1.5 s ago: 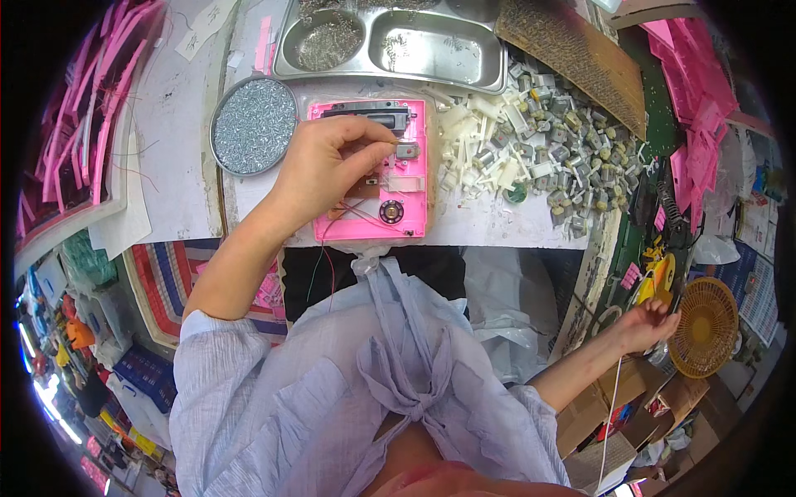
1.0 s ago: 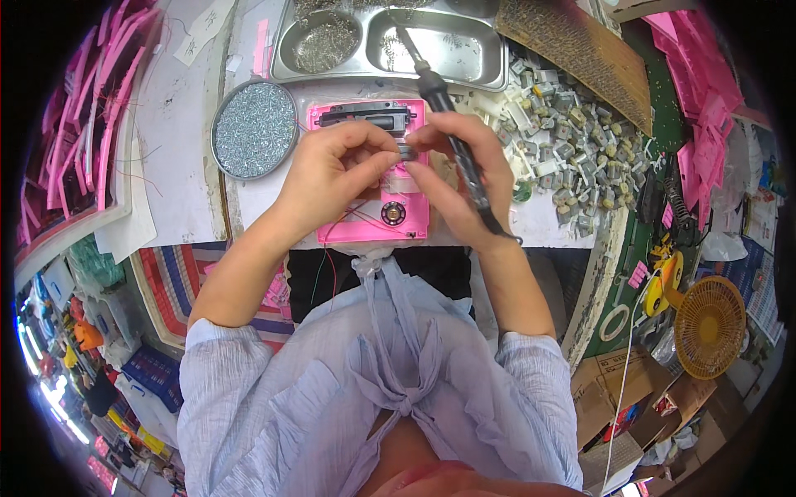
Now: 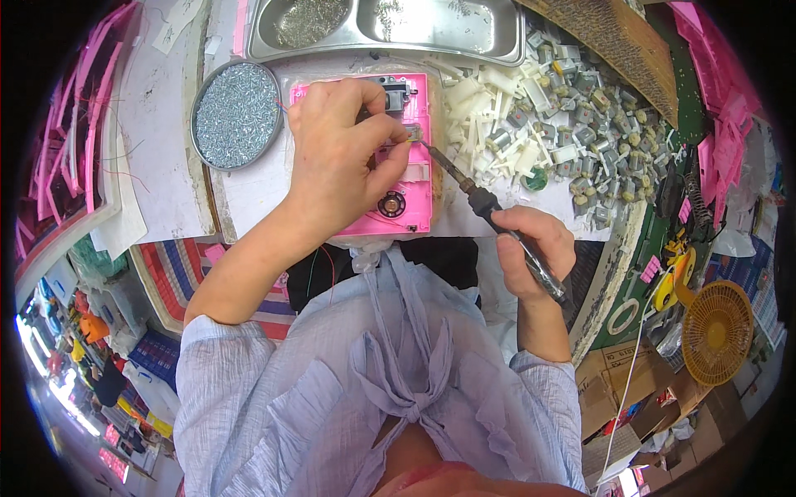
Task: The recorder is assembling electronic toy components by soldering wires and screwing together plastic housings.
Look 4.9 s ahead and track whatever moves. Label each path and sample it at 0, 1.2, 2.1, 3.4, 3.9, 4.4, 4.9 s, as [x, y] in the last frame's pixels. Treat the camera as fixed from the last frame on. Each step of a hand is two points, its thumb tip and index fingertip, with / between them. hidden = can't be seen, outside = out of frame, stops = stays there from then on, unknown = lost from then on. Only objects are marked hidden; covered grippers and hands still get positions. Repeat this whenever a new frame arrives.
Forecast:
black soldering iron: [495, 219] [518, 219] [510, 214] [495, 213] [495, 210] [509, 211] [521, 204]
left hand: [395, 149]/[394, 140] [399, 149]/[393, 141] [401, 142]/[396, 133] [407, 137]/[399, 132] [408, 138]/[401, 131] [408, 138]/[398, 131] [299, 151]/[293, 107]
right hand: [494, 235]/[499, 216] [511, 233]/[520, 217] [503, 224]/[512, 211] [490, 223]/[495, 210] [490, 220]/[496, 207] [502, 227]/[509, 211] [516, 222]/[525, 206]

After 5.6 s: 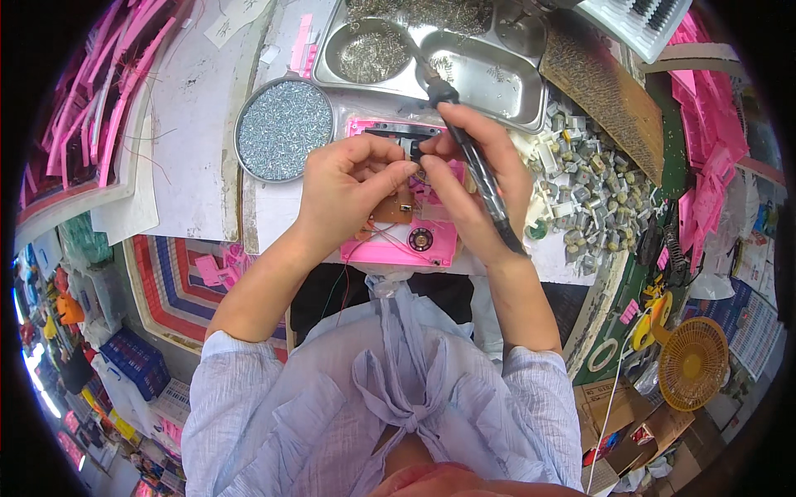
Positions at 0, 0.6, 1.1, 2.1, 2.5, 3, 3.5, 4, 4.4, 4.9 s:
black soldering iron: [459, 134] [446, 151] [501, 204] [480, 231] [484, 231] [481, 230] [480, 228] [482, 229] [498, 238] [527, 248]
short red wire: [412, 158] [412, 159] [403, 167] [399, 163] [401, 162] [400, 162] [400, 161] [390, 167] [391, 167] [384, 159]
left hand: [408, 167]/[403, 162] [404, 167]/[398, 161] [403, 169]/[391, 168] [399, 171]/[388, 169] [399, 171]/[388, 169] [402, 171]/[388, 168] [402, 167]/[388, 166] [402, 163]/[391, 162] [402, 162]/[391, 161] [422, 223]/[431, 213]
right hand: [430, 163]/[440, 110] [427, 172]/[430, 137] [479, 220]/[497, 198] [470, 242]/[480, 221] [475, 242]/[481, 225] [474, 239]/[479, 222] [469, 228]/[474, 213] [469, 233]/[478, 217] [492, 247]/[501, 229] [523, 254]/[533, 237]

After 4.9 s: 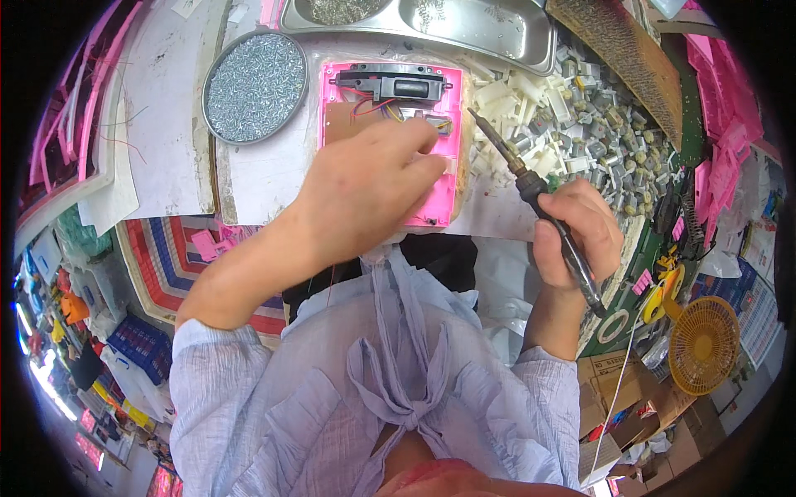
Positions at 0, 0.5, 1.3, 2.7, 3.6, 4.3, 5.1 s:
black soldering iron: [540, 206] [534, 185] [536, 216] [531, 212] [518, 218] [675, 338] [692, 234]
left hand: [415, 178]/[424, 165] [413, 156]/[410, 150] [392, 178]/[395, 171] [397, 177]/[395, 170] [405, 179]/[400, 169] [385, 175]/[393, 166] [372, 188]/[399, 173]
right hand: [535, 213]/[547, 193] [515, 201]/[533, 171] [537, 230]/[533, 203] [523, 224]/[518, 199] [505, 226]/[497, 205] [678, 345]/[680, 339] [702, 250]/[696, 248]

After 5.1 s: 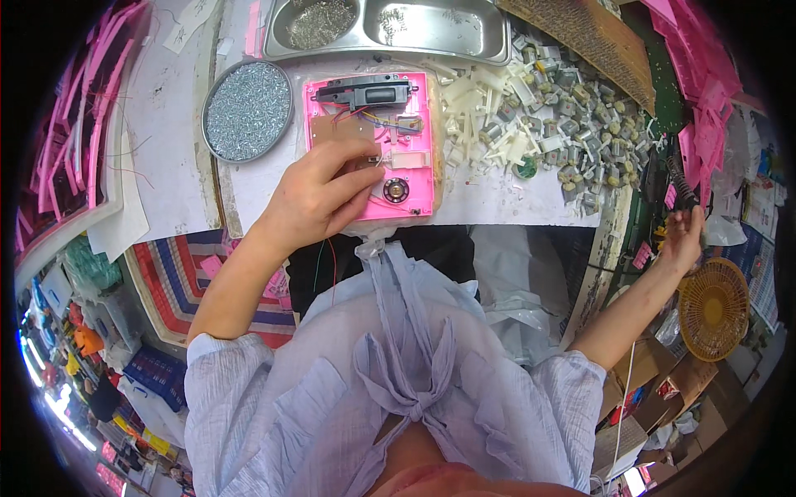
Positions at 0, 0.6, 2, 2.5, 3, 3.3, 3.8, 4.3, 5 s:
pink plastic housing cover: hidden hidden hidden hidden hidden hidden [696, 104] [238, 83] [382, 138]
left hand: [360, 188]/[381, 171] [375, 142]/[392, 119] [389, 143]/[398, 128] [390, 122]/[397, 107] [387, 133]/[401, 118] [380, 146]/[409, 115] [441, 111]/[465, 49] [203, 101]/[210, 72] [362, 150]/[324, 83]
right hand: [697, 213]/[691, 212] [413, 126]/[438, 128] [433, 122]/[448, 121] [419, 127]/[433, 125] [651, 29]/[651, 25] [662, 26]/[665, 19] [722, 135]/[735, 125] [402, 148]/[406, 120] [429, 169]/[456, 117]

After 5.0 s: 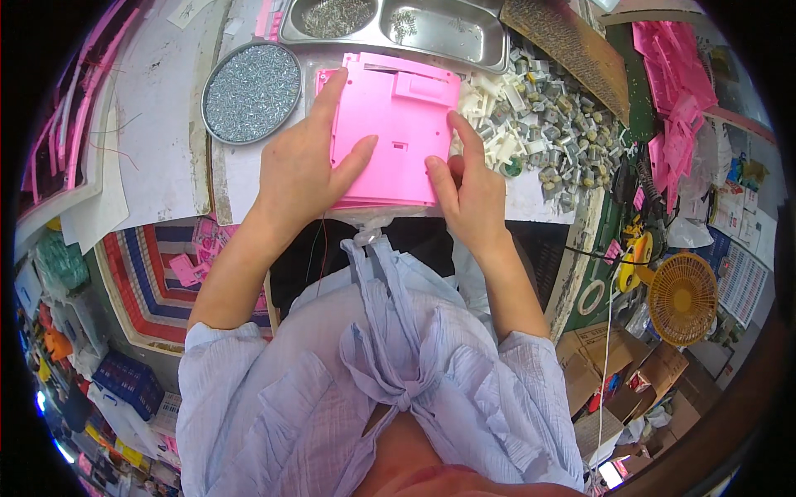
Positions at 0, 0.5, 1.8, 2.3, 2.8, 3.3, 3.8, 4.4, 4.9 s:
pink plastic housing cover: [393, 129] [377, 136] stops
left hand: [369, 140]/[341, 72] [338, 168]/[313, 124] [259, 90]/[254, 94] [334, 98]/[316, 94] [247, 93]/[236, 92] [342, 141]/[338, 131] [393, 188]/[407, 171] [389, 195]/[407, 174] [244, 97]/[235, 96]
right hand: [428, 163]/[455, 117] [411, 162]/[417, 116] [269, 57]/[281, 48] [426, 71]/[429, 69] [317, 44]/[317, 38] [258, 72]/[265, 67] [300, 29]/[305, 28] [250, 83]/[252, 81] [308, 46]/[322, 47]

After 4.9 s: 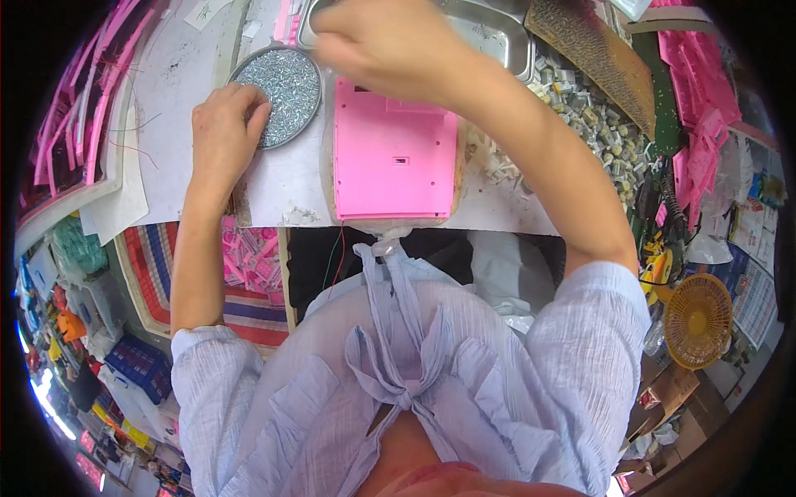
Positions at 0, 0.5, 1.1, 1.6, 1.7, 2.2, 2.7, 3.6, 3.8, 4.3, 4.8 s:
gray electric screwdriver: outside outside outside [660, 85] [633, 223] [620, 250] [566, 293] [612, 236] [587, 202] [601, 184] [652, 120]
left hand: [266, 100]/[257, 99] [275, 92]/[260, 98] [305, 144]/[294, 138] [415, 194]/[414, 182] [420, 198]/[417, 187] [413, 206]/[408, 196] [402, 169]/[405, 153] [405, 174]/[415, 151] [404, 178]/[412, 155] stops
right hand: [328, 53]/[344, 53] [436, 145]/[451, 141] [525, 97]/[534, 71] [586, 63]/[547, 8] [571, 226]/[554, 154] [547, 284]/[547, 219] [469, 290]/[491, 258] [486, 229]/[509, 206] [456, 177]/[488, 165] [490, 174]/[505, 158] [554, 90]/[569, 90]

